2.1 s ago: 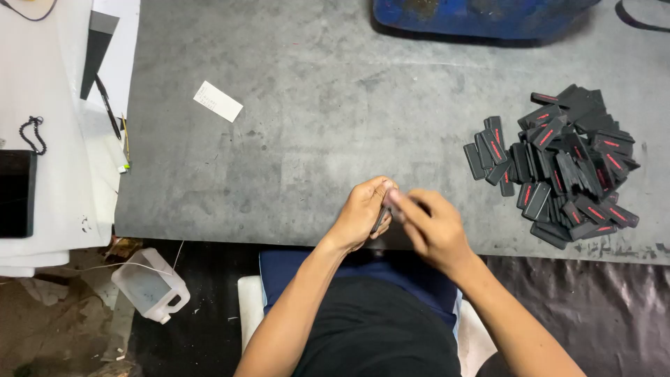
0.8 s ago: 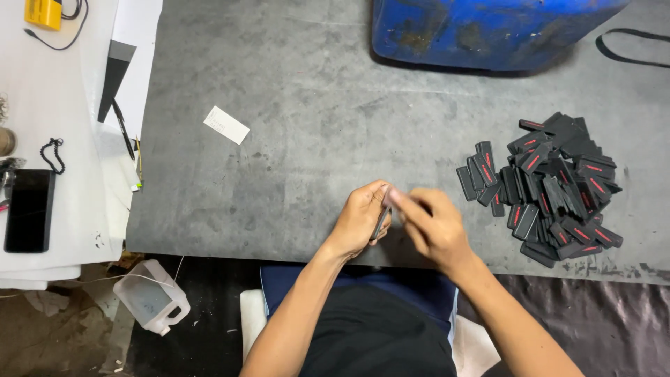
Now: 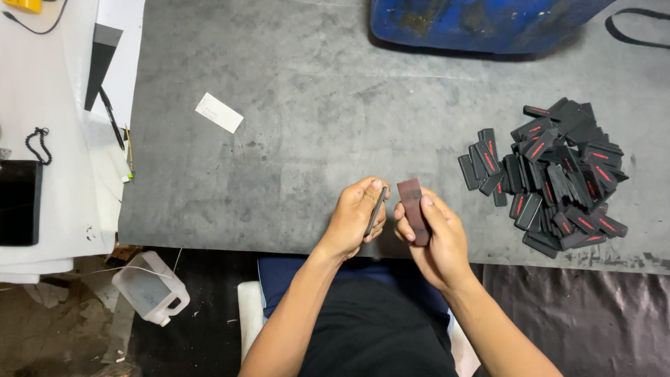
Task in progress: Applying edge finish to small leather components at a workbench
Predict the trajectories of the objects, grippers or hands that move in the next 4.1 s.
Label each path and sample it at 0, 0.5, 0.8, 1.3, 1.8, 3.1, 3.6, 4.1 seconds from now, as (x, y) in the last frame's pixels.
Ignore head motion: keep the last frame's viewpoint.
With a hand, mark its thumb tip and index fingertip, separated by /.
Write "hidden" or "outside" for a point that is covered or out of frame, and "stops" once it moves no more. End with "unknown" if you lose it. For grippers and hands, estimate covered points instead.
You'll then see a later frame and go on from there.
black leather tab with red logo: (376, 212) (378, 218) (381, 224) (382, 234) (386, 239) (386, 234) (386, 238) (376, 237)
reddish-brown sandpaper strip: (414, 212) (393, 237) (389, 247) (403, 224) (410, 215) (427, 236) (431, 229) (411, 238)
left hand: (377, 180)/(389, 194) (380, 191)/(391, 204) (384, 196)/(395, 210) (387, 196)/(400, 213) (392, 201)/(405, 217) (396, 238)/(389, 231) (395, 240)/(385, 238) (387, 227)/(384, 227)
right hand: (425, 201)/(405, 184) (386, 247)/(380, 232) (384, 257)/(376, 241) (398, 237)/(391, 218) (408, 222)/(401, 205) (395, 243)/(411, 216) (408, 230)/(422, 206) (413, 245)/(415, 221)

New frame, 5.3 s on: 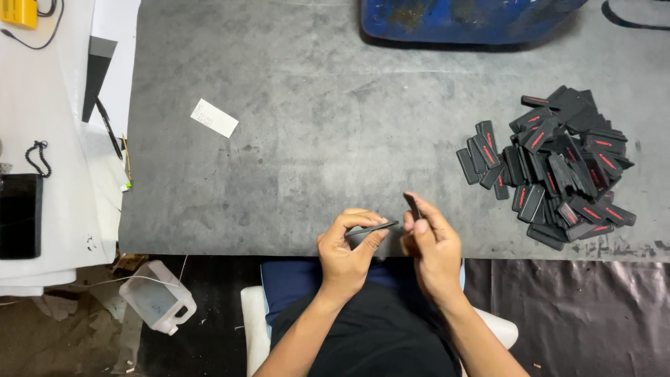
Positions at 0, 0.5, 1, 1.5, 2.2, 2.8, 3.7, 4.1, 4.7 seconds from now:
reddish-brown sandpaper strip: (414, 210) (421, 228) (404, 231) (399, 231) (398, 222) (396, 222) (393, 224) (384, 233) (404, 231)
right hand: (417, 219)/(409, 197) (398, 227)/(408, 203) (410, 241)/(409, 220) (404, 240)/(402, 220) (398, 232)/(392, 214) (400, 229)/(397, 209) (399, 229)/(394, 210) (390, 239)/(386, 220) (401, 232)/(397, 212)

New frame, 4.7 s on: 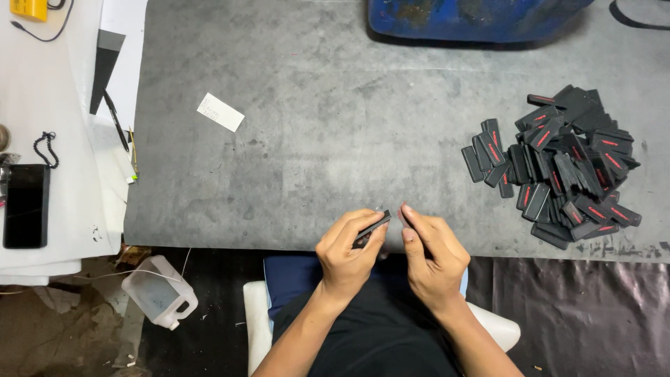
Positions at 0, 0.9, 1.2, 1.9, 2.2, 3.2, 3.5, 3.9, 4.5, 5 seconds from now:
black leather tab with red logo: (372, 227) (376, 233) (368, 238) (370, 239) (365, 238) (367, 215) (370, 224) (370, 237) (370, 251) (371, 226)
reddish-brown sandpaper strip: (409, 225) (406, 210) (388, 228) (391, 227) (388, 233) (409, 222) (415, 221) (411, 225) (389, 230) (382, 249)
left hand: (384, 217)/(381, 216) (388, 226)/(385, 221) (381, 223)/(381, 223) (382, 228)/(379, 230) (377, 225)/(377, 226) (369, 214)/(370, 207) (371, 210)/(377, 204) (368, 211)/(383, 219) (376, 219)/(387, 238) (371, 206)/(381, 224)
right hand: (406, 226)/(403, 206) (410, 219)/(408, 199) (396, 237)/(396, 218) (400, 236)/(396, 217) (396, 244)/(393, 224) (413, 227)/(403, 207) (417, 224)/(409, 202) (412, 228)/(403, 207) (395, 237)/(388, 217) (379, 259)/(369, 244)

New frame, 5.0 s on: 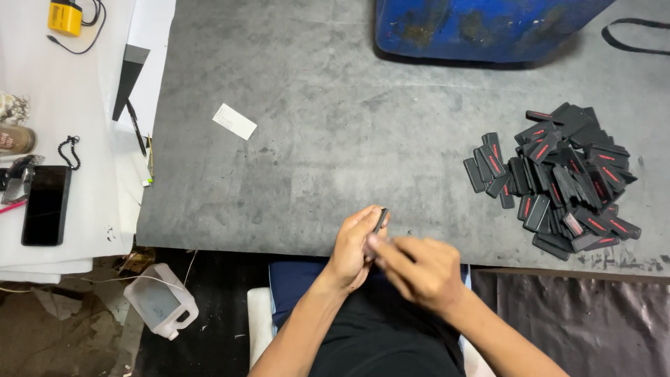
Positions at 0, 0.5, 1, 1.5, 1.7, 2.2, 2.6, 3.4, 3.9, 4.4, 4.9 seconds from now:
black leather tab with red logo: (377, 227) (383, 220) (382, 232) (376, 240) (379, 236) (378, 246) (377, 249) (377, 239) (376, 225) (383, 228) (381, 234)
reddish-brown sandpaper strip: (387, 248) (389, 239) (398, 209) (398, 220) (391, 234) (395, 218) (404, 212) (394, 225) (383, 253) (384, 239) (401, 199)
left hand: (377, 209)/(386, 226) (385, 201)/(393, 217) (389, 202)/(395, 219) (385, 205)/(393, 221) (385, 207)/(397, 224) (385, 216)/(397, 233) (385, 221)/(386, 247) (381, 207)/(392, 227) (375, 202)/(381, 225) (385, 206)/(390, 230) (383, 206)/(391, 224)
right hand: (384, 258)/(375, 243) (384, 251)/(377, 235) (405, 218)/(396, 200) (395, 228)/(390, 210) (390, 244)/(381, 227) (405, 226)/(393, 207) (409, 221)/(398, 205) (400, 235)/(393, 217) (385, 268)/(375, 249) (385, 255)/(377, 235) (406, 206)/(398, 190)

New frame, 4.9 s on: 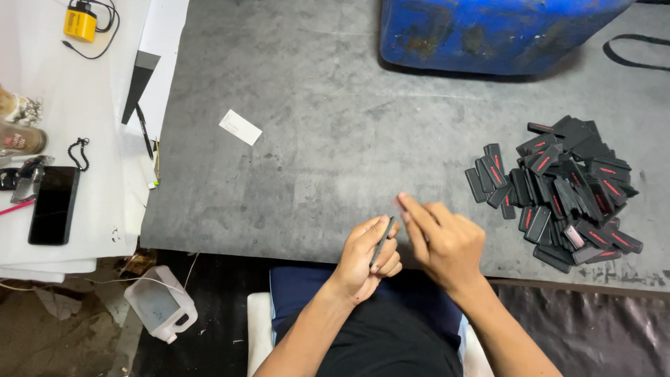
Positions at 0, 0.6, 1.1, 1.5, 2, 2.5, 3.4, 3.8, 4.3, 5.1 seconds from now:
black leather tab with red logo: (382, 242) (388, 222) (381, 235) (375, 243) (371, 233) (376, 225) (373, 217) (375, 217) (375, 232) (380, 247)
reddish-brown sandpaper strip: (403, 207) (430, 226) (432, 239) (400, 239) (400, 242) (396, 235) (385, 210) (383, 224) (389, 223) (402, 221)
left hand: (385, 214)/(393, 232) (374, 219)/(373, 215) (398, 236)/(398, 233) (401, 243)/(404, 239) (387, 231)/(389, 231) (382, 221)/(385, 221) (374, 190)/(387, 203) (379, 196)/(387, 209) (384, 202)/(395, 219) (387, 225)/(389, 250)
right hand: (407, 215)/(400, 199) (405, 235)/(427, 205) (414, 243)/(423, 213) (410, 247)/(402, 228) (409, 252)/(402, 232) (405, 247)/(398, 228) (383, 222)/(379, 204) (384, 237)/(376, 220) (385, 237)/(378, 219) (406, 239)/(398, 223)

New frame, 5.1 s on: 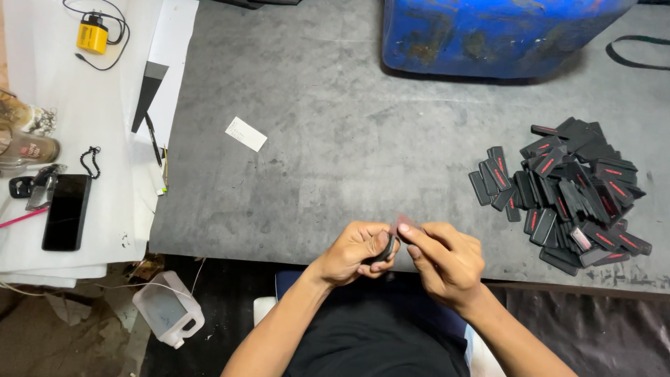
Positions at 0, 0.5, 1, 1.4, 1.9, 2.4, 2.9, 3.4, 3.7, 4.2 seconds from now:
black leather tab with red logo: (383, 251) (394, 262) (381, 244) (384, 245) (376, 242) (375, 235) (374, 243) (374, 242) (372, 246) (373, 250)
reddish-brown sandpaper strip: (404, 226) (414, 220) (405, 232) (405, 233) (422, 217) (420, 232) (397, 242) (392, 252) (395, 247) (395, 235)
left hand: (390, 229)/(392, 255) (398, 251)/(398, 270) (394, 233)/(395, 227) (393, 238)/(395, 231) (389, 236)/(388, 229) (385, 231)/(386, 224) (379, 231)/(384, 225) (386, 231)/(386, 226) (382, 230)/(384, 235) (387, 233)/(388, 235)
right hand: (409, 244)/(400, 228) (424, 230)/(414, 211) (411, 244)/(411, 222) (412, 243)/(409, 223) (424, 230)/(421, 209) (428, 231)/(422, 217) (394, 252)/(392, 233) (384, 263)/(381, 242) (384, 256)/(383, 235) (399, 248)/(400, 229)

